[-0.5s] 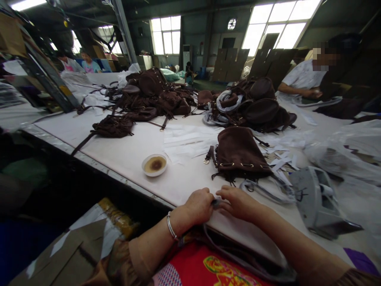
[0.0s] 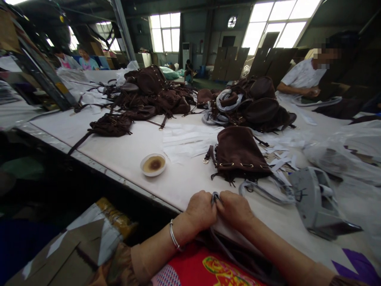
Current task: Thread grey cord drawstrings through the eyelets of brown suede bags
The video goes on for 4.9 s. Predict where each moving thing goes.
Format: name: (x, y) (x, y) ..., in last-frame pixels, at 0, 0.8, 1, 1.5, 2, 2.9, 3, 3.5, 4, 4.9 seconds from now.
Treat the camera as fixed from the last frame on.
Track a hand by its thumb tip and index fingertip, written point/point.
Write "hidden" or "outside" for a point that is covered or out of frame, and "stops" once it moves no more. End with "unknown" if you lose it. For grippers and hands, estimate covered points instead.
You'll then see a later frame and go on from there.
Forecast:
left hand: (215, 203)/(212, 205) (212, 199)/(207, 202) (218, 209)/(213, 208) (215, 202)/(211, 202) (215, 204)/(210, 203) (212, 205)/(208, 203) (213, 210)/(209, 205) (212, 204)/(208, 201) (218, 210)/(212, 206) (224, 205)/(214, 204)
right hand: (219, 200)/(222, 204) (220, 200)/(223, 202) (218, 198)/(222, 202) (221, 201)/(220, 198) (218, 198)/(221, 200) (216, 200)/(220, 202) (214, 200)/(218, 207) (219, 205)/(223, 204) (218, 202)/(220, 209) (224, 208)/(225, 208)

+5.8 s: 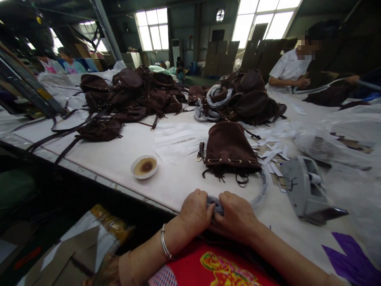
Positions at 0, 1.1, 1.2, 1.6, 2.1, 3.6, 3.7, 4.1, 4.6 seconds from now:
grey wrapped bag strap: (215, 205) (230, 211) (230, 213) (233, 210) (229, 207) (218, 192) stops
left hand: (212, 204)/(209, 203) (233, 223)/(229, 214) (236, 232)/(230, 219) (227, 218)/(228, 215) (226, 215)/(226, 214) (209, 200)/(216, 198) stops
right hand: (218, 208)/(222, 207) (232, 203)/(234, 208) (232, 203)/(234, 208) (239, 208)/(235, 207) (236, 215)/(235, 217) unknown

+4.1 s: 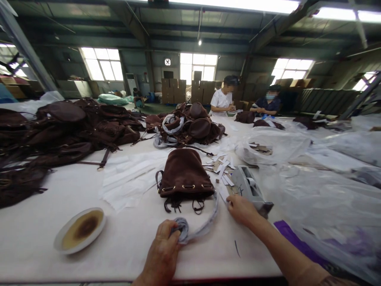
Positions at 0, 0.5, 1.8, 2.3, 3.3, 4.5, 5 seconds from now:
grey wrapped bag strap: (183, 230) (185, 230) (184, 230) (185, 230) (196, 228) (203, 227) (204, 228)
cardboard strip: (223, 192) (223, 189) (227, 223) (237, 200) (208, 234) (213, 228) (216, 230)
left hand: (176, 242)/(182, 237) (178, 242)/(183, 236) (179, 242)/(184, 239) (178, 242)/(184, 238) (192, 226)/(194, 227) (203, 231)/(203, 234) (204, 231)/(204, 235)
right hand: (230, 203)/(229, 204) (226, 196)/(225, 196) (231, 211)/(231, 199) (240, 208)/(236, 196) (211, 238)/(217, 256) (210, 236)/(212, 241) (211, 237)/(209, 241)

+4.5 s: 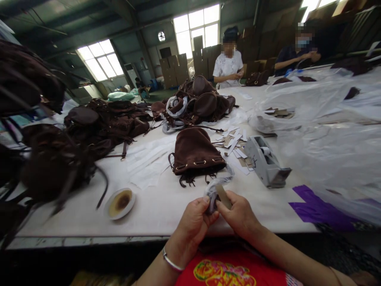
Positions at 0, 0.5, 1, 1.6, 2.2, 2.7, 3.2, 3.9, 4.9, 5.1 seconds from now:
cardboard strip: (223, 195) (225, 197) (226, 197) (223, 206) (218, 202) (221, 216) (225, 233) (223, 233) (217, 211) (219, 214)
left hand: (211, 198)/(212, 200) (212, 198)/(213, 201) (208, 197)/(209, 197) (209, 197)/(210, 201) (208, 197)/(209, 201) (214, 200)/(216, 200) (215, 207)/(221, 210) (218, 210)/(217, 202) (212, 205)/(210, 207) (210, 205)/(209, 205)
right hand: (219, 202)/(221, 206) (220, 202)/(219, 206) (224, 201)/(226, 207) (223, 208)/(227, 217) (218, 202)/(226, 214) (219, 204)/(220, 213) (216, 203)/(215, 204) (218, 201)/(216, 199) (217, 212)/(220, 218) (222, 212)/(220, 212)

